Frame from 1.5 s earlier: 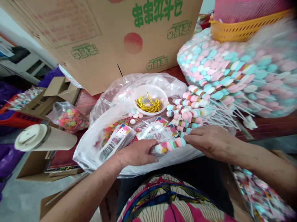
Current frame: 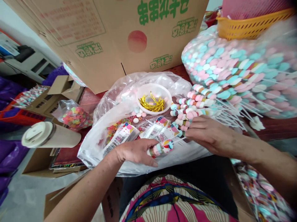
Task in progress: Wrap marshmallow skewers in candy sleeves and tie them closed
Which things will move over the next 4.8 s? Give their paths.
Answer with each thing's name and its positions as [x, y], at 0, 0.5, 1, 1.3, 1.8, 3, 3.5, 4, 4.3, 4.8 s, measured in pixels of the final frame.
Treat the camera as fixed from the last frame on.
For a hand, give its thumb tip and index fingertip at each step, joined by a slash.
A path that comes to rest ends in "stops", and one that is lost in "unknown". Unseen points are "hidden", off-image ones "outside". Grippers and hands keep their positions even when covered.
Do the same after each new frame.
pastel marshmallow skewer: [161, 149] [156, 149] [157, 142] [154, 141] hidden [137, 143] [138, 143] [135, 141] [135, 143] [148, 147]
printed clear candy sleeve: [159, 150] [160, 147] [158, 141] [154, 140] hidden [137, 145] [138, 146] [135, 143] [136, 145] [148, 149]
gold twist tie: hidden hidden hidden hidden hidden hidden hidden hidden [150, 106] [147, 132]
left hand: [160, 168]/[161, 158] [168, 151]/[166, 153] [160, 139]/[158, 148] [159, 145]/[160, 152] [149, 153]/[151, 154] [137, 128]/[138, 131] [138, 130]/[138, 133] [137, 127]/[138, 131] [136, 128]/[138, 131] [148, 134]/[150, 141]
right hand: [189, 137]/[188, 143] [175, 139]/[177, 145] [160, 140]/[166, 144] [160, 137]/[161, 142] [158, 152]/[160, 160] [154, 101]/[153, 103] [150, 105]/[153, 105] [157, 100]/[156, 102] [150, 107]/[149, 111] [150, 133]/[150, 132]

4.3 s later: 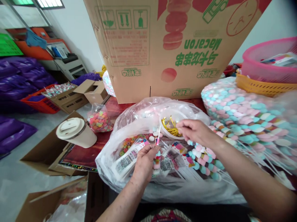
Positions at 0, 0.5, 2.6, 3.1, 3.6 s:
pastel marshmallow skewer: [157, 160] [169, 169] [268, 187] hidden hidden
printed clear candy sleeve: [157, 163] [169, 171] [267, 186] hidden hidden
gold twist tie: [175, 128] [169, 153] hidden hidden hidden
left hand: [161, 146]/[160, 149] [172, 155]/[171, 163] unknown
right hand: [176, 129]/[173, 132] [173, 155]/[173, 153] [273, 199]/[260, 187] unknown

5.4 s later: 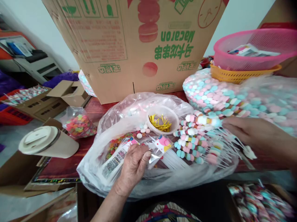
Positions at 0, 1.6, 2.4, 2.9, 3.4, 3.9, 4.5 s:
printed clear candy sleeve: [158, 151] [179, 158] [176, 165] [172, 169] [164, 166] [165, 160] [165, 167]
pastel marshmallow skewer: [203, 120] [191, 157] [181, 164] [177, 167] [170, 166] [171, 159] [171, 164]
left hand: [148, 154]/[153, 152] [175, 162]/[169, 153] [189, 179]/[186, 171] [183, 193]/[180, 172] [179, 189]/[175, 156] [166, 165]/[161, 159] [179, 190]/[178, 174]
right hand: [223, 126]/[226, 133] [218, 158]/[212, 162] [207, 157]/[204, 161] unknown

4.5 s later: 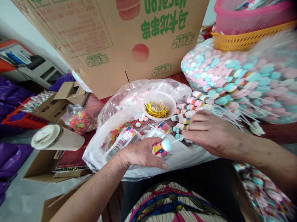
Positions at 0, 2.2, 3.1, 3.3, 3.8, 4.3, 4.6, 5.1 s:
printed clear candy sleeve: [158, 150] [157, 150] [156, 143] [155, 147] [160, 155] [159, 149] [161, 145] [163, 151]
pastel marshmallow skewer: [162, 147] [162, 149] [162, 142] [162, 145] [165, 153] [162, 149] [162, 145] [161, 152]
left hand: [169, 170]/[170, 156] [167, 168]/[162, 154] [165, 152]/[147, 146] [165, 157]/[148, 149] [171, 176]/[167, 164] [176, 165]/[169, 158] [169, 149]/[159, 144] [166, 145]/[165, 153]
right hand: [190, 135]/[186, 140] [195, 141]/[195, 149] [194, 142]/[199, 149] [194, 142]/[196, 149] [197, 138]/[191, 145] [188, 138]/[189, 148] [188, 142]/[188, 150] [178, 141]/[182, 146]

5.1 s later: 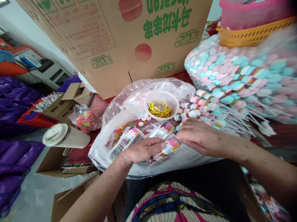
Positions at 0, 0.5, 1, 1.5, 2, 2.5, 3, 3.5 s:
printed clear candy sleeve: [165, 149] [162, 142] [153, 152] [158, 147] [137, 145] [140, 142] [150, 148] [158, 151]
pastel marshmallow skewer: [163, 150] [161, 143] [153, 152] [158, 147] [138, 142] [139, 140] [150, 146] [158, 150]
gold twist tie: hidden hidden hidden hidden hidden [156, 101] [155, 131] [160, 135]
left hand: [168, 144]/[167, 152] [163, 139]/[162, 147] [163, 145]/[161, 153] [159, 153]/[158, 154] [139, 134]/[143, 137] [142, 126]/[146, 129] [151, 130]/[152, 131] [160, 140]/[166, 141]
right hand: [180, 140]/[184, 145] [169, 139]/[169, 138] [170, 126]/[168, 129] [164, 152]/[165, 155] [153, 108]/[156, 109] [156, 102]/[153, 103] [162, 133]/[163, 138] [161, 137]/[154, 118]

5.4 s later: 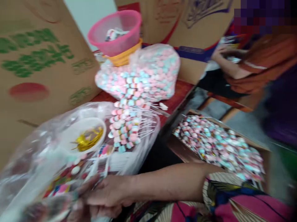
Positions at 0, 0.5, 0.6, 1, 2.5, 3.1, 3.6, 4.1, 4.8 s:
printed clear candy sleeve: hidden hidden hidden [102, 165] [110, 172] [104, 171] [107, 165] [103, 176] [103, 177]
pastel marshmallow skewer: hidden hidden hidden hidden hidden [128, 121] [100, 146] [100, 141] [123, 150]

